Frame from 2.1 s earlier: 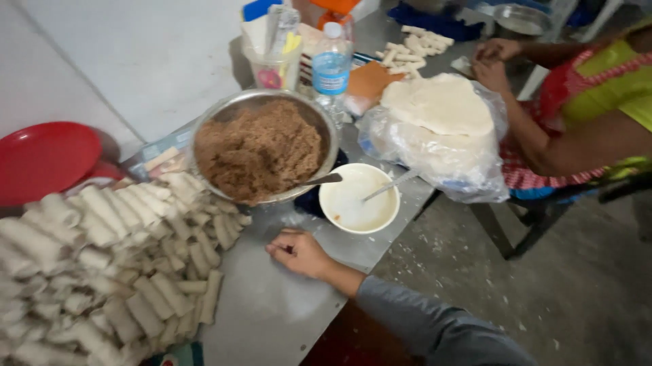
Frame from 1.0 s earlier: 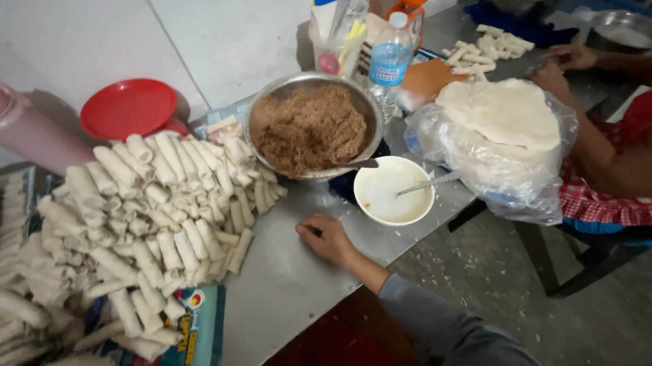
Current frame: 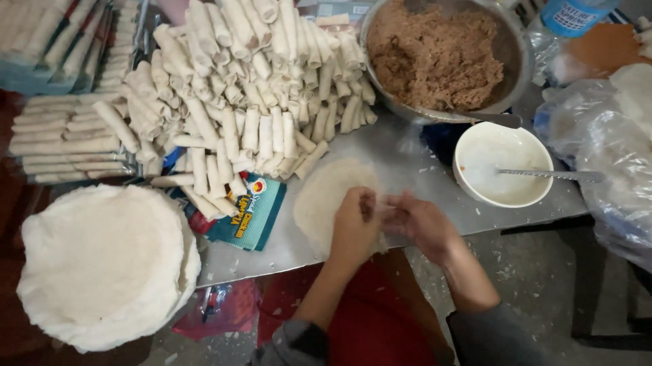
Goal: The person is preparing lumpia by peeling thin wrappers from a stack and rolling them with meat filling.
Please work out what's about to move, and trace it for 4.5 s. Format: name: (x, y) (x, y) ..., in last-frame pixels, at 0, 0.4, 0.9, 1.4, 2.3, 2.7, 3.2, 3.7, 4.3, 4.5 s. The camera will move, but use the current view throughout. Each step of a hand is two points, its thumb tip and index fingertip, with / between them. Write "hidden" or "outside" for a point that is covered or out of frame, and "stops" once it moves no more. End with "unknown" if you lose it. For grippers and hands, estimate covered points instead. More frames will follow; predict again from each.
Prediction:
thin round lumpia wrapper: (334, 203) (342, 203) (338, 213) (339, 212) (339, 214) (340, 216) (351, 219) (358, 218) (344, 202) (337, 224)
left hand: (382, 210)/(373, 196) (378, 207)/(384, 211) (365, 198)/(369, 196) (354, 196)/(359, 194) (358, 204)/(356, 206) (351, 205)/(355, 200) (349, 187)/(346, 189) (329, 197)/(344, 193) (324, 194)/(337, 183) (303, 191)/(316, 189)
right hand: (399, 195)/(384, 202) (382, 197)/(377, 196) (372, 206)/(369, 194) (367, 200)/(368, 190) (353, 202)/(354, 197) (370, 195)/(367, 197) (371, 196)/(365, 190) (383, 194)/(384, 167) (381, 205)/(366, 195) (361, 195)/(362, 191)

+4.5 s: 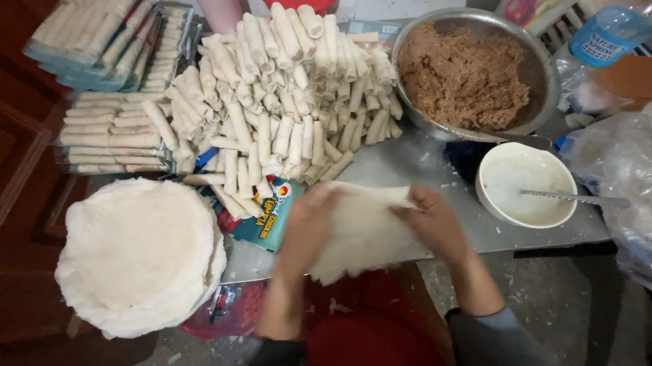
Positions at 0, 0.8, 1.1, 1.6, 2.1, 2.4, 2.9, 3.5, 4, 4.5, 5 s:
thin round lumpia wrapper: (365, 230) (418, 232) (397, 261) (381, 243) (400, 206) (402, 253) (376, 219) (383, 220) (383, 217) (385, 218) (380, 213)
thin round lumpia wrapper: hidden (130, 233) (145, 247) stops
metal filling knife: (513, 137) (513, 137) (513, 137) (513, 137) (513, 137) (513, 137) (513, 137) (513, 137) (465, 126) (506, 84) (429, 240)
left hand: (337, 196)/(347, 195) (238, 199)/(184, 175) (383, 217)/(385, 223) (373, 211)/(370, 207) (386, 234)/(386, 237) (384, 221)/(387, 199) (335, 244)/(354, 239) (392, 253)/(360, 204) (397, 261)/(354, 200) (400, 264)/(360, 201) (393, 266)/(391, 235)
right hand: (389, 204)/(389, 200) (417, 207)/(405, 201) (417, 220)/(407, 225) (433, 203)/(421, 206) (408, 252)/(398, 231) (450, 214)/(434, 206) (442, 233)/(430, 220) (400, 162)/(398, 149) (483, 146)/(482, 148) (531, 92)/(528, 93) (464, 242)/(446, 243)

